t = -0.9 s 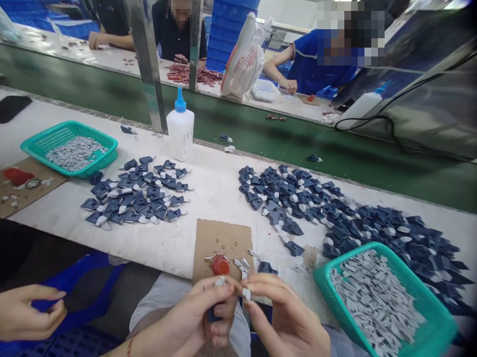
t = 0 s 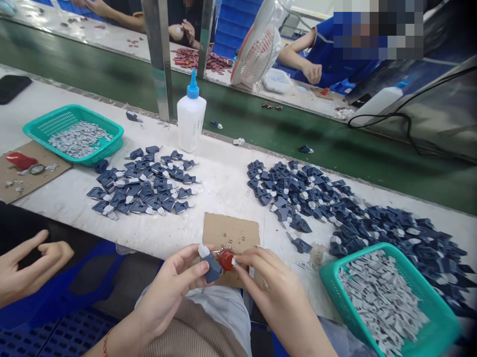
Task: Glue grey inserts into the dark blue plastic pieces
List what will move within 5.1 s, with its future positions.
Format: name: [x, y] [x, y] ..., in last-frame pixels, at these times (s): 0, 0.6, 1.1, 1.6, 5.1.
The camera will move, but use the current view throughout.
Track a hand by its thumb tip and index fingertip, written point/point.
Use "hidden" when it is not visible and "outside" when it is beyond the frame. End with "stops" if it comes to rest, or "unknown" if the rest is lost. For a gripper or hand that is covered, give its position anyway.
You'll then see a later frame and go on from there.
dark blue plastic piece with grey tip: [210, 264] [223, 260] [225, 254] [226, 251] hidden
small grey insert: [234, 261] [239, 270] [229, 265] hidden hidden
dark blue plastic piece with grey tip: [306, 150] [306, 150] [306, 150] [306, 150] [216, 112]
left hand: [210, 257]/[213, 246] [227, 256]/[217, 249] [228, 251]/[216, 251] [230, 254]/[218, 250] [212, 115]/[218, 102]
right hand: [241, 263]/[233, 267] [242, 271]/[239, 270] [236, 273]/[231, 268] [236, 270]/[232, 265] [361, 275]/[346, 275]

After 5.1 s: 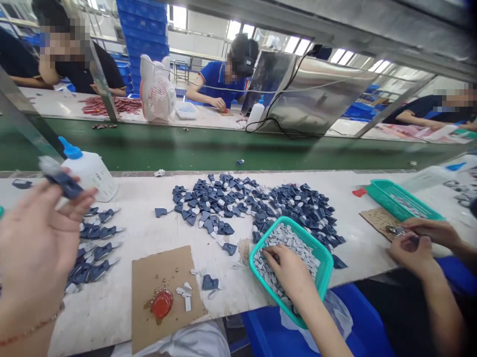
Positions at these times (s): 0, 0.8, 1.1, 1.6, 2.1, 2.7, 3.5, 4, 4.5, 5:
dark blue plastic piece with grey tip: [63, 180] [101, 302] [100, 303] [99, 305] [100, 309] [104, 311] [117, 308] [146, 239] [143, 158] [135, 159]
small grey insert: hidden hidden hidden [258, 246] [149, 304] [150, 298] [144, 308] hidden hidden hidden
dark blue plastic piece with grey tip: [240, 163] [240, 163] [240, 163] [240, 163] [240, 163] [240, 163] [240, 163] [240, 163] [240, 163] [159, 160]
left hand: [61, 184]/[66, 171] [103, 300]/[109, 288] [101, 300]/[108, 290] [110, 300]/[113, 294] [118, 305]/[121, 297] [128, 308]/[127, 301] [141, 306]/[151, 290] [163, 239]/[165, 231] [152, 158]/[148, 155] [163, 165]/[159, 161]
right hand: [264, 250]/[260, 254] [258, 250]/[257, 253] [263, 248]/[259, 248] [254, 247]/[258, 246] [155, 301]/[148, 307] [148, 294]/[150, 295] [136, 312]/[147, 305] [185, 265]/[185, 257] [281, 256]/[276, 256] [277, 251]/[273, 253]

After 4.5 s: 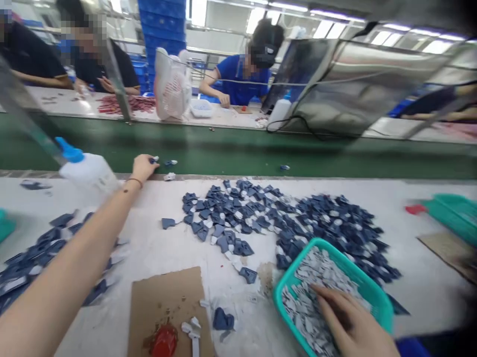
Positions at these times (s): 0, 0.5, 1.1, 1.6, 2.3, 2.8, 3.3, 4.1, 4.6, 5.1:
dark blue plastic piece with grey tip: [153, 160] [108, 162] [17, 167] stops
dark blue plastic piece with grey tip: [171, 163] [176, 164] [167, 160] [117, 239] outside outside outside outside outside [144, 168]
small grey insert: hidden hidden hidden hidden [159, 355] [148, 354] outside outside outside hidden
left hand: [162, 160]/[158, 156] [173, 168]/[169, 163] [171, 164]/[169, 161] [168, 204]/[167, 200] outside/[123, 323] outside/[120, 343] outside/[128, 354] outside outside/[166, 314] [155, 169]/[149, 163]
right hand: [319, 297]/[310, 292] [311, 287]/[304, 286] [306, 288]/[304, 297] [305, 298]/[301, 302] [161, 355]/[156, 351] [151, 349]/outside outside/[145, 356] outside outside/[158, 350] [329, 300]/[318, 286]

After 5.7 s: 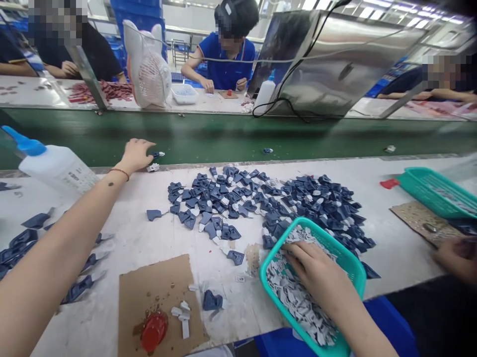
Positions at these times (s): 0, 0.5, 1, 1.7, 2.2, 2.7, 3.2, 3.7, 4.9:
dark blue plastic piece with grey tip: [110, 157] [101, 156] stops
dark blue plastic piece with grey tip: [156, 154] [155, 157] [159, 164] [129, 301] [143, 337] outside outside outside outside
small grey insert: hidden hidden hidden hidden [155, 318] [137, 343] [132, 339] [131, 339] outside
left hand: [154, 159]/[154, 149] [161, 156]/[159, 155] [174, 166]/[170, 159] [129, 294]/[141, 277] [132, 342]/[145, 319] outside/[127, 351] outside/[91, 356] outside outside/[119, 345]
right hand: [288, 252]/[281, 251] [286, 261]/[279, 266] [279, 252]/[275, 255] unknown

